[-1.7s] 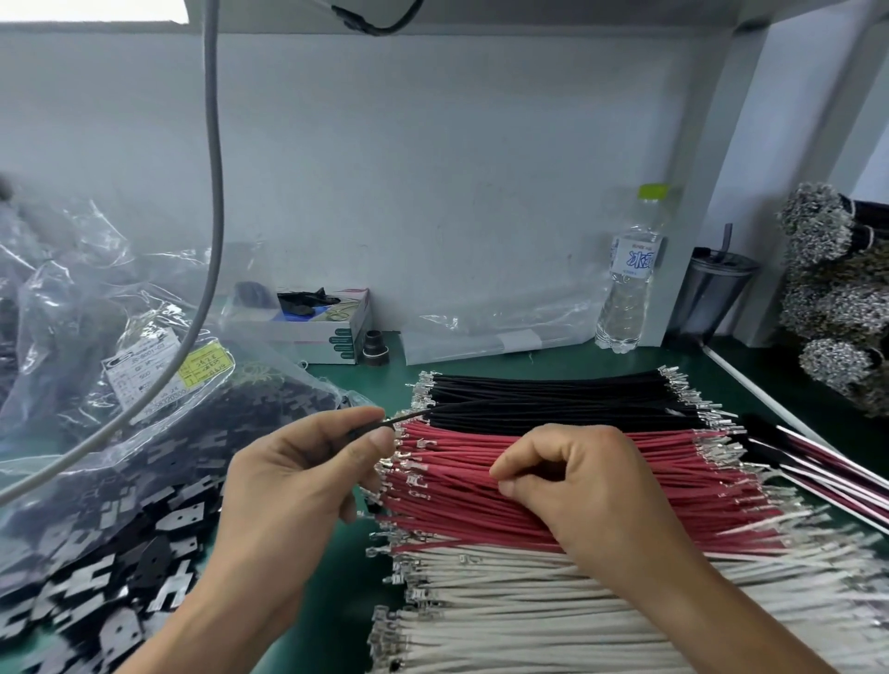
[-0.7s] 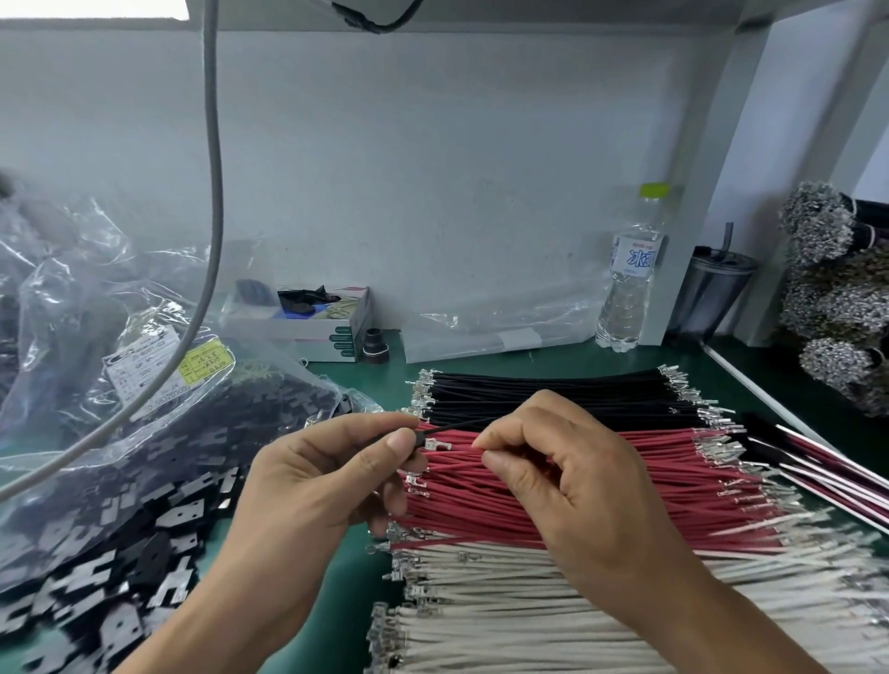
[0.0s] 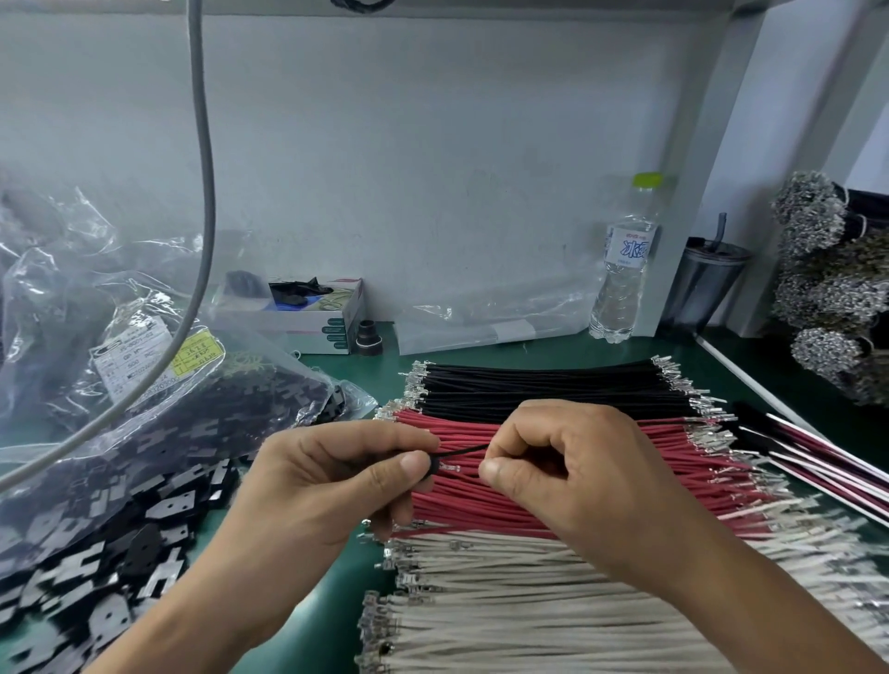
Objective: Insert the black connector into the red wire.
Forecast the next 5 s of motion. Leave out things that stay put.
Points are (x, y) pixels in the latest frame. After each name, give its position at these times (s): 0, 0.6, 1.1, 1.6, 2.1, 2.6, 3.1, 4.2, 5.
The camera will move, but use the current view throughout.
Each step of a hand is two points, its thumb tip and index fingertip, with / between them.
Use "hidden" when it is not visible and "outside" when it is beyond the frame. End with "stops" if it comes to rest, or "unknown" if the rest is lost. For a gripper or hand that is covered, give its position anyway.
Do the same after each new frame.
black connector with black wire: (428, 464) (414, 468) (413, 468) (407, 463) (407, 458) (395, 455) (390, 467) (413, 486) (641, 157)
red wire: (465, 471) (460, 465) (452, 471) (558, 454) (502, 459) (457, 456) (445, 474) hidden (748, 209)
white wire: hidden hidden hidden hidden (489, 412) (460, 462) (453, 469) (449, 483) (772, 203)
left hand: (416, 477)/(429, 451) (445, 493)/(448, 448) (440, 488)/(448, 470) (429, 487)/(430, 452) (427, 477)/(429, 443) (416, 477)/(422, 447) (412, 494)/(422, 465) (442, 506)/(449, 484) (275, 476)/(267, 475)
right hand: (478, 465)/(499, 488) (470, 456)/(476, 474) (466, 453)/(470, 476) (425, 616)/(412, 567) (522, 416)/(517, 432) (477, 466)/(483, 477) (468, 472)/(470, 478) (462, 482)/(465, 488) (805, 254)/(789, 276)

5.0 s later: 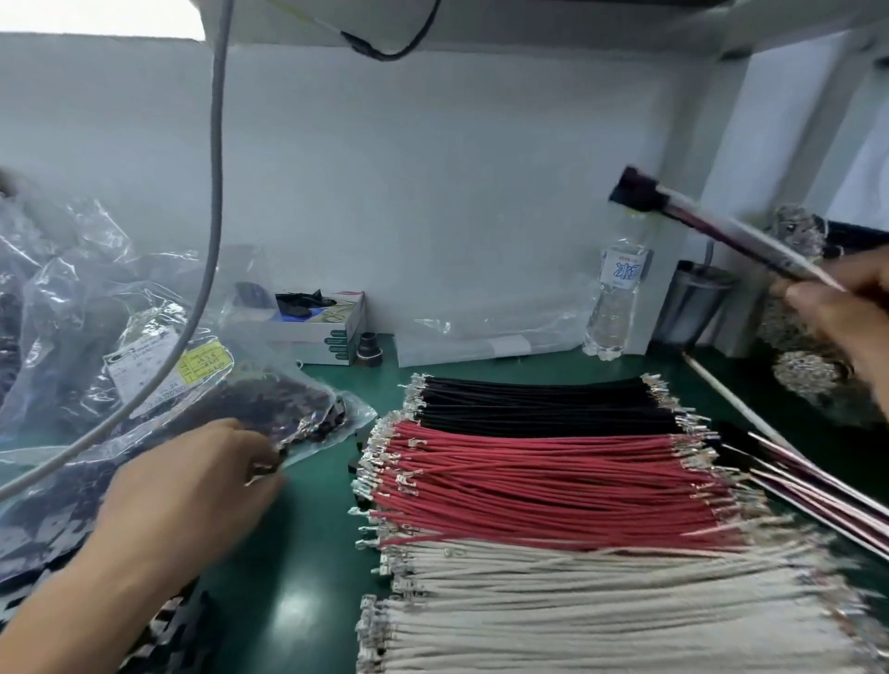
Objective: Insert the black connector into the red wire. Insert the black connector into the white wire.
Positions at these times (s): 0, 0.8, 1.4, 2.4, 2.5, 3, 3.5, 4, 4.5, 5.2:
black connector: hidden (319, 437) (311, 432) (392, 449) (394, 453) (408, 470) (377, 429) (404, 437) (415, 453) (413, 464)
black wire: hidden hidden (478, 375) (454, 446) (451, 451) (445, 463) (435, 418) (439, 421) (453, 431) (447, 473)
red wire: hidden hidden hidden hidden hidden hidden (429, 472) (443, 446) (443, 454) (450, 466)
left hand: (286, 480)/(279, 479) (332, 461)/(336, 417) (348, 443)/(341, 421) (411, 482)/(408, 440) (413, 487)/(411, 443) (426, 501)/(424, 457) (393, 444)/(387, 415) (393, 441)/(411, 429) (403, 456)/(421, 450) (422, 485)/(428, 456)
right hand: (787, 285)/(774, 304) (518, 389)/(507, 383) (494, 368)/(484, 365) (469, 436)/(460, 440) (467, 444)/(461, 449) (457, 451)/(454, 461) (434, 476)/(437, 472) (454, 442)/(451, 451) (462, 455)/(456, 456) (458, 469)/(460, 473)

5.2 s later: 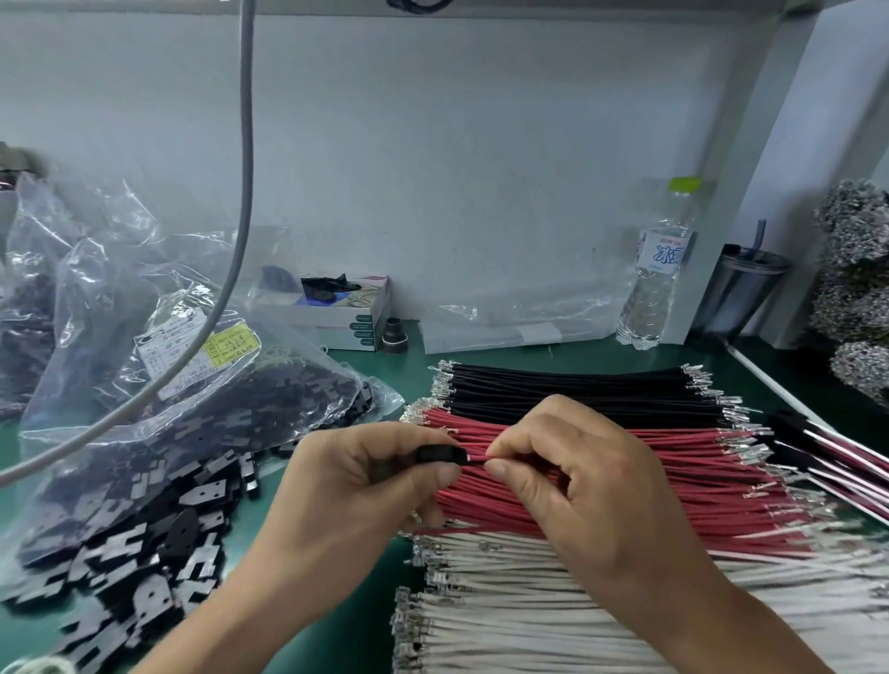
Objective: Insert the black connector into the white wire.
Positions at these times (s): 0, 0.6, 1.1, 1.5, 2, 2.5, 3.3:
black connector: (440, 454) (431, 450) (424, 444) (426, 441) (444, 453) (441, 453) (450, 464)
black wire: (476, 464) (490, 463) (569, 464) (593, 460) (489, 464) (490, 468) (491, 476)
red wire: (479, 457) (509, 456) (576, 432) (578, 432) (639, 441) hidden hidden
white wire: hidden hidden hidden hidden (499, 489) (495, 466) (492, 468)
left hand: (450, 477)/(456, 446) (447, 464)/(453, 446) (441, 460)/(445, 440) (440, 459)/(446, 437) (465, 471)/(459, 442) (464, 476)/(461, 446) (467, 488)/(469, 466)
right hand: (488, 460)/(489, 465) (492, 486)/(513, 485) (472, 580)/(479, 571) (488, 602)/(497, 605) (515, 496)/(499, 499) (517, 471)/(496, 460) (514, 457)/(508, 453)

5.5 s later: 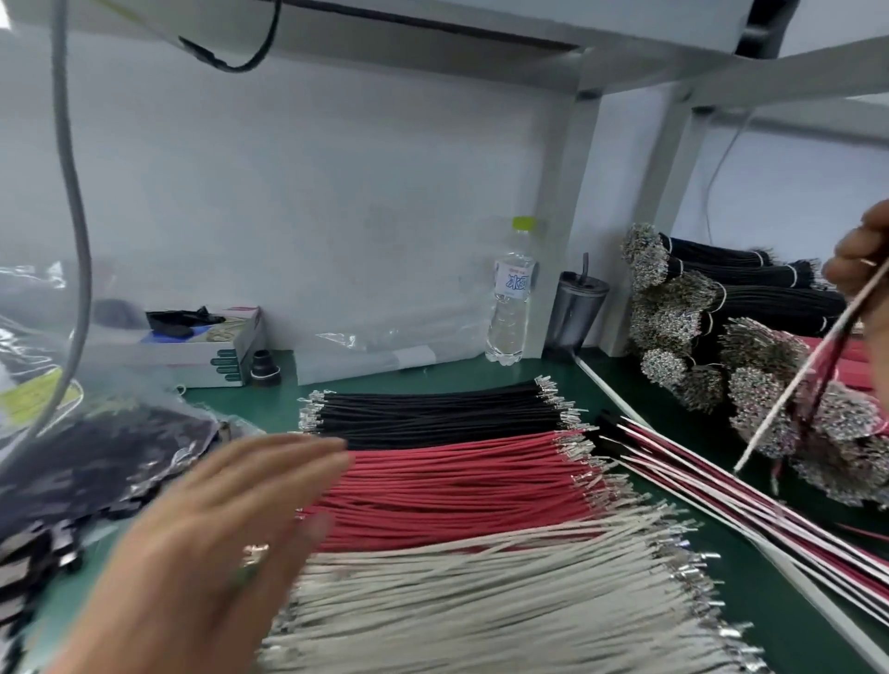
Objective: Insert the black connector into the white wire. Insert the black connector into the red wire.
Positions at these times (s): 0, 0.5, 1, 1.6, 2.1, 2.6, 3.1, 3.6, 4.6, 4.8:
black connector: hidden hidden hidden hidden (140, 494) (119, 505) (205, 461) (254, 485) (285, 497) (281, 504)
black wire: hidden hidden hidden (365, 398) (487, 279) (420, 326) (374, 482) (341, 470) (377, 489) (385, 502)

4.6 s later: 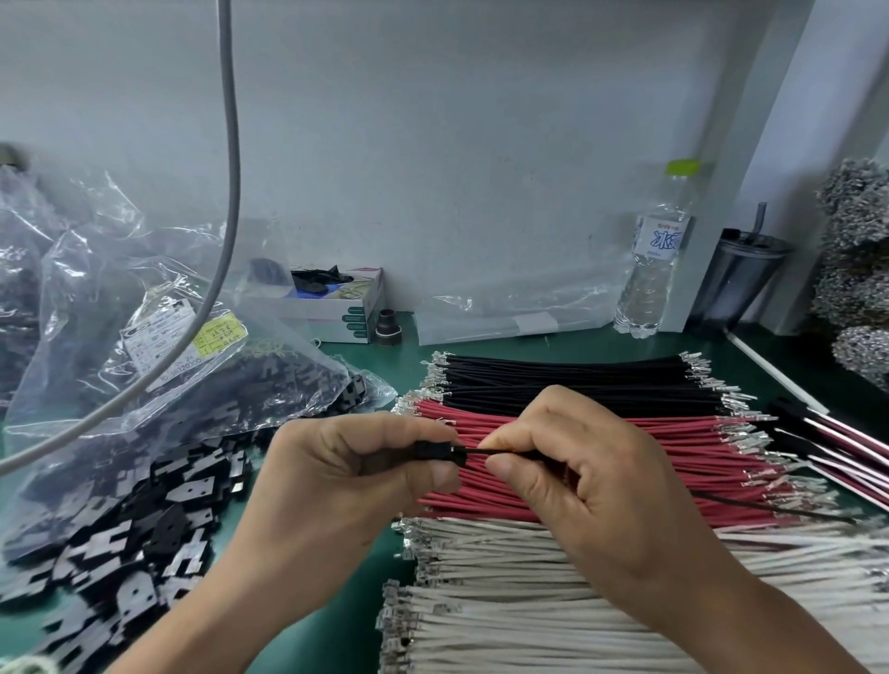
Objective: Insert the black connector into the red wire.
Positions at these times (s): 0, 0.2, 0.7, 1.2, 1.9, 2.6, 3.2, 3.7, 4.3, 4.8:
black connector: (439, 452) (435, 458) (397, 410) (375, 402) (382, 400) (385, 402) (412, 409) (419, 422) (432, 421) (434, 469)
black wire: (535, 456) (544, 471) (606, 428) (481, 379) (456, 390) (459, 392) (466, 409) (470, 415) (473, 440) (475, 482)
red wire: hidden hidden hidden hidden hidden hidden (480, 425) (477, 429) (477, 431) (476, 475)
left hand: (453, 486)/(458, 442) (452, 484)/(454, 440) (418, 424)/(412, 395) (400, 416)/(396, 396) (388, 412)/(389, 385) (391, 416)/(394, 391) (399, 413)/(410, 402) (402, 410)/(432, 415) (444, 451)/(446, 412) (461, 494)/(451, 471)
right hand: (493, 450)/(485, 459) (491, 443)/(482, 453) (470, 483)/(470, 470) (468, 429)/(473, 435) (482, 459)/(480, 441) (465, 484)/(467, 488) (501, 428)/(486, 430) (494, 438)/(485, 430) (494, 433)/(487, 439) (489, 469)/(490, 475)

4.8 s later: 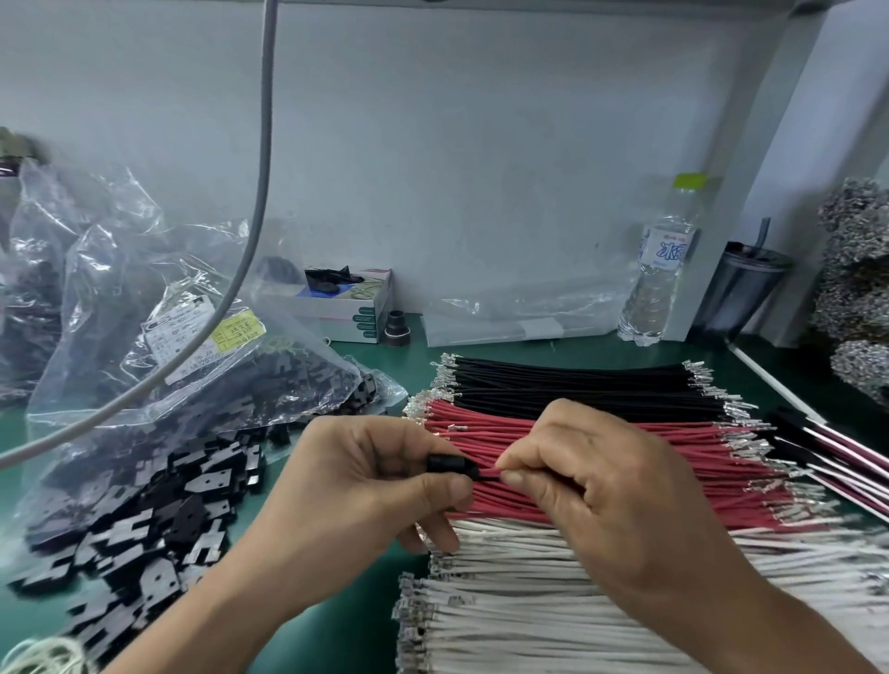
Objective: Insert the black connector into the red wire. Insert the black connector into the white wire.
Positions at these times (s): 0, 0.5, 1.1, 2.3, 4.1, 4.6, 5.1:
black connector: (451, 466) (450, 458) (446, 449) (464, 488) hidden hidden hidden
black wire: (490, 479) (595, 491) (510, 471) (583, 513) hidden hidden hidden
red wire: (492, 472) (609, 481) (512, 463) hidden hidden hidden hidden
white wire: hidden hidden (584, 484) (505, 495) hidden hidden hidden
black connector: hidden hidden hidden hidden hidden (355, 401) (432, 426)
black wire: hidden hidden hidden hidden hidden (491, 360) (498, 425)
left hand: (478, 491)/(467, 468) (471, 477)/(457, 456) (458, 471)/(455, 446) (483, 509)/(483, 496) unknown
right hand: (505, 466)/(505, 473) (465, 625)/(475, 606) (534, 480)/(530, 497) (515, 487)/(520, 501) (539, 373)/(526, 366) (509, 364)/(496, 354) (515, 424)/(508, 422)

